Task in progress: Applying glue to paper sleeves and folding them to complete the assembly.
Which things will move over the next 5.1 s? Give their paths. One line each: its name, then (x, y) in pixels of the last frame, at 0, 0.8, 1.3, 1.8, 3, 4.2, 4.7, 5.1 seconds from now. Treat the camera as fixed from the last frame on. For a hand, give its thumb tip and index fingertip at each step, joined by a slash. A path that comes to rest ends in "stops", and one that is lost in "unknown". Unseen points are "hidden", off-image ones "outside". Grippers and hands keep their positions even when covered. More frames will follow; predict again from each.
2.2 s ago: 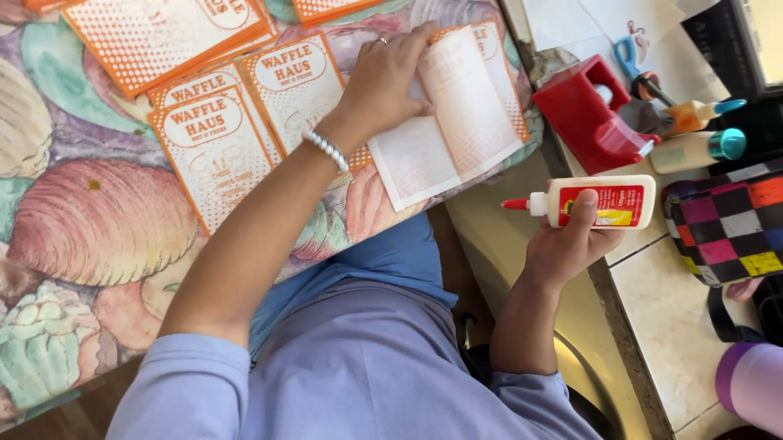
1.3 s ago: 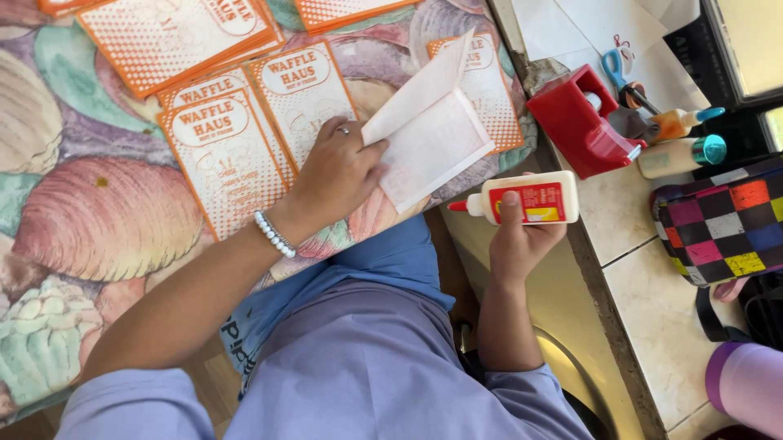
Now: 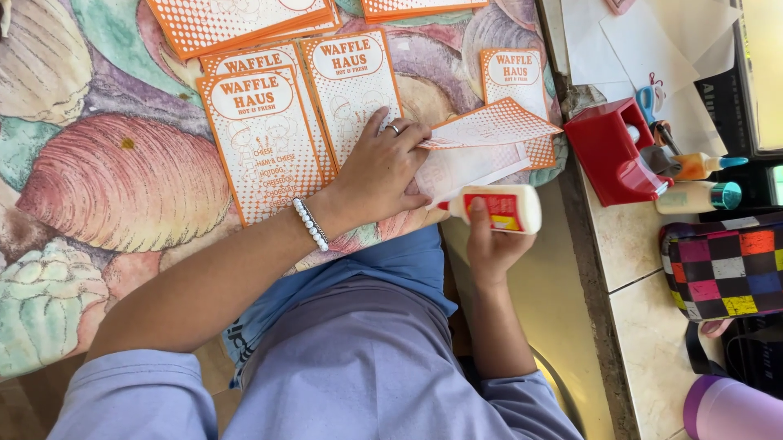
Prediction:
white glue bottle with red tip: (494, 208) (562, 179) (576, 174) (569, 178) (613, 176) (660, 254) stops
orange and white Waffle Haus paper sleeve: (480, 149) (482, 149) (482, 147) (484, 148) (483, 150) (485, 174) (476, 182) (489, 201)
left hand: (424, 200)/(425, 152) (422, 200)/(425, 151) (424, 199)/(427, 150) (424, 199)/(425, 150) (422, 201)/(425, 152) (426, 266)/(417, 222) (460, 154)/(474, 137) (474, 212)/(463, 192)
right hand: (476, 198)/(490, 198) (551, 164)/(565, 166) (564, 160)/(580, 160) (555, 168)/(572, 166) (602, 161)/(615, 164) (597, 218)/(652, 209) (510, 200)/(575, 176) (514, 202)/(608, 165)

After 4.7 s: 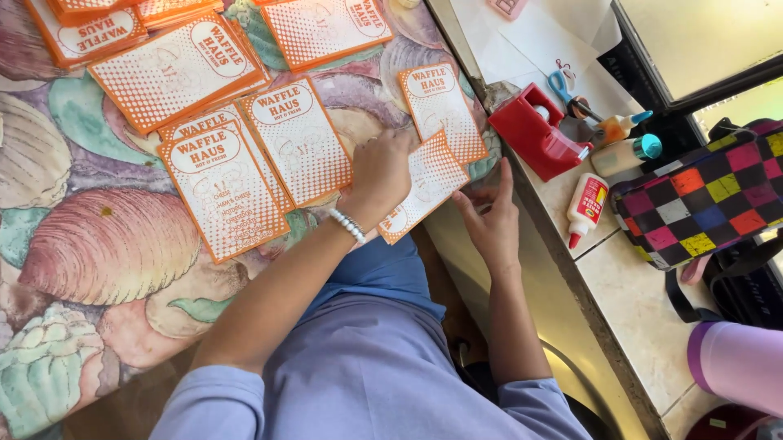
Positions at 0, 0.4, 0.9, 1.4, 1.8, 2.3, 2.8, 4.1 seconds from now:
orange and white Waffle Haus paper sleeve: (422, 186) (418, 195) (404, 213) (389, 222) (389, 222) (384, 215) (377, 212) (407, 224)
left hand: (401, 165)/(410, 148) (403, 206)/(392, 191) (376, 212)/(370, 193) (345, 205)/(341, 199) (344, 209)/(341, 205) (343, 204)/(345, 200) (335, 206)/(339, 201) (341, 214)/(346, 209)
right hand: (454, 195)/(507, 161) (444, 192)/(511, 142) (445, 202)/(527, 151) (435, 202)/(508, 148) (437, 205)/(504, 148) (418, 199)/(479, 140) (365, 231)/(381, 163) (490, 218)/(543, 141)

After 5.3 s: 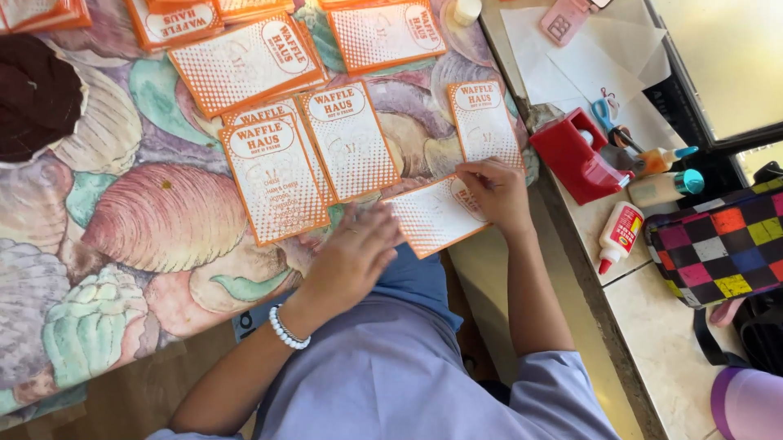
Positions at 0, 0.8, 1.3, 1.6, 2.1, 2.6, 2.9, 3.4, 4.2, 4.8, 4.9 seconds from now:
orange and white Waffle Haus paper sleeve: (438, 215) (434, 223) (438, 221) (437, 226) (482, 195) (465, 152) (475, 110) (476, 96) stops
orange and white Waffle Haus paper sleeve: (349, 139) (349, 139) (349, 139) (349, 139) (349, 139) (346, 137) (348, 139) (372, 134) (391, 147) (393, 156) (392, 154)
orange and white Waffle Haus paper sleeve: (485, 127) (485, 127) (485, 127) (485, 127) (485, 127) (458, 79) (442, 86) stops
left hand: (403, 251)/(404, 222) (406, 268)/(408, 227) (417, 286)/(407, 241) (421, 284)/(398, 230) (372, 205)/(372, 165) (357, 192)/(363, 181) (358, 185)/(365, 177) (380, 169)/(385, 154) (374, 217)/(376, 191) (380, 184)/(400, 154) (380, 181)/(400, 154)
right hand: (460, 174)/(457, 168) (452, 200)/(444, 186) (497, 219)/(515, 192) (454, 249)/(485, 223) (507, 187)/(510, 127) (481, 149)/(490, 77) (494, 118)/(532, 69) (396, 171)/(399, 167) (482, 179)/(502, 161) (609, 229)/(645, 238) (603, 232)/(642, 234)

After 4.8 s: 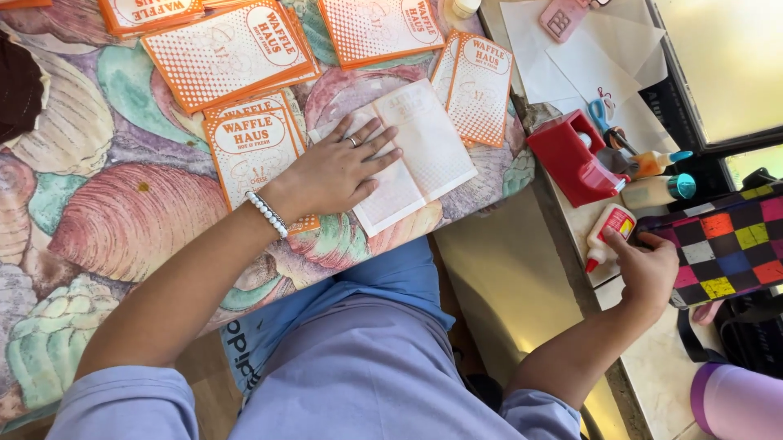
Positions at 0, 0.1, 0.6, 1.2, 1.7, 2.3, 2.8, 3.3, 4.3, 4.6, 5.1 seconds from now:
white glue bottle with red tip: (609, 233) (604, 235) (673, 236) (422, 219) (419, 221) (421, 218) (433, 213) (468, 193) (568, 211) (591, 219) (500, 215)
orange and white Waffle Haus paper sleeve: (398, 156) (397, 156) (391, 151) (390, 145) (387, 141) (387, 145) (386, 143) (383, 144) (398, 153) (414, 142) (413, 163)
left hand: (379, 183)/(401, 152) (380, 180)/(400, 152) (368, 206)/(391, 176) (373, 223)/(401, 184) (374, 222)/(404, 183) (375, 222)/(403, 179) (375, 221)/(404, 179) (371, 220)/(403, 179) (393, 120)/(381, 78) (386, 133)/(401, 110) (374, 201)/(376, 169)
right hand: (607, 229)/(641, 237) (601, 232)/(638, 233) (665, 230)/(706, 220) (407, 225)/(430, 199) (402, 220)/(425, 202) (409, 214)/(436, 199) (422, 209)/(448, 198) (464, 187)/(492, 181) (578, 206)/(586, 196) (597, 214)/(614, 202) (498, 205)/(520, 195)

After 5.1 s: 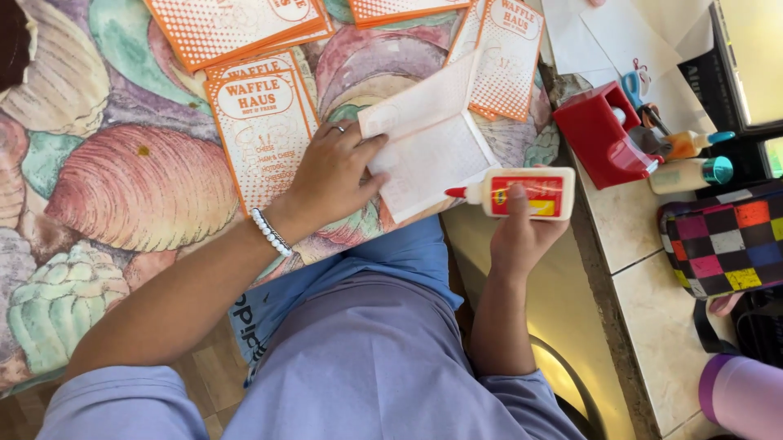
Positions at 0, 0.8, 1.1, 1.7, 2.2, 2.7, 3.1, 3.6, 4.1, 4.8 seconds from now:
white glue bottle with red tip: (520, 194) (456, 202) (446, 207) (464, 202) (483, 194) (496, 182) (520, 171) (531, 174) (544, 167) (522, 180)
orange and white Waffle Haus paper sleeve: (428, 134) (424, 125) stops
left hand: (384, 175)/(388, 141) (392, 196)/(388, 130) (390, 206)/(388, 129) (389, 205)/(389, 127) (387, 205)/(389, 128) (387, 205)/(389, 127) (386, 205)/(388, 129) (395, 208)/(387, 129) stops
right hand: (517, 183)/(542, 173) (443, 200)/(472, 185) (437, 206)/(466, 189) (454, 195)/(484, 185) (477, 188)/(507, 177) (491, 174)/(517, 169) (521, 166)/(543, 163) (529, 165)/(566, 161) (544, 159)/(582, 153) (519, 171)/(557, 167)

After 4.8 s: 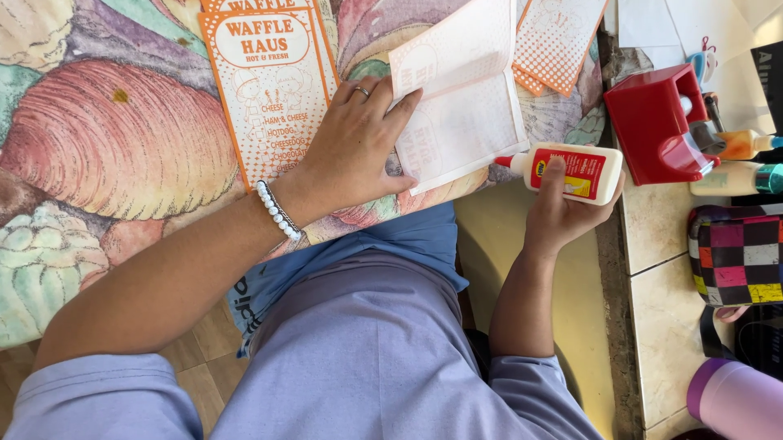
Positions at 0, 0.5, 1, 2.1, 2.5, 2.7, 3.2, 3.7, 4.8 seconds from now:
white glue bottle with red tip: (568, 171) (684, 211) (664, 230) (707, 280) stops
orange and white Waffle Haus paper sleeve: (458, 90) (462, 127) (461, 132) (483, 198) (487, 206) (488, 203) (485, 207) (475, 212) (473, 228)
left hand: (415, 184)/(417, 92) (422, 195)/(421, 140) (447, 101)/(440, 31) (468, 189)/(455, 152) (457, 183)/(455, 169) (451, 182)/(454, 171) (445, 185)/(446, 179) (444, 186)/(445, 179) (404, 225)/(400, 195)
right hand: (559, 157)/(603, 158) (687, 196)/(714, 195) (661, 217)/(662, 230) (519, 176)/(633, 108) (539, 174)/(679, 118) (532, 176)/(672, 120) (529, 176)/(674, 123) (527, 172)/(651, 113) (497, 208)/(606, 122)

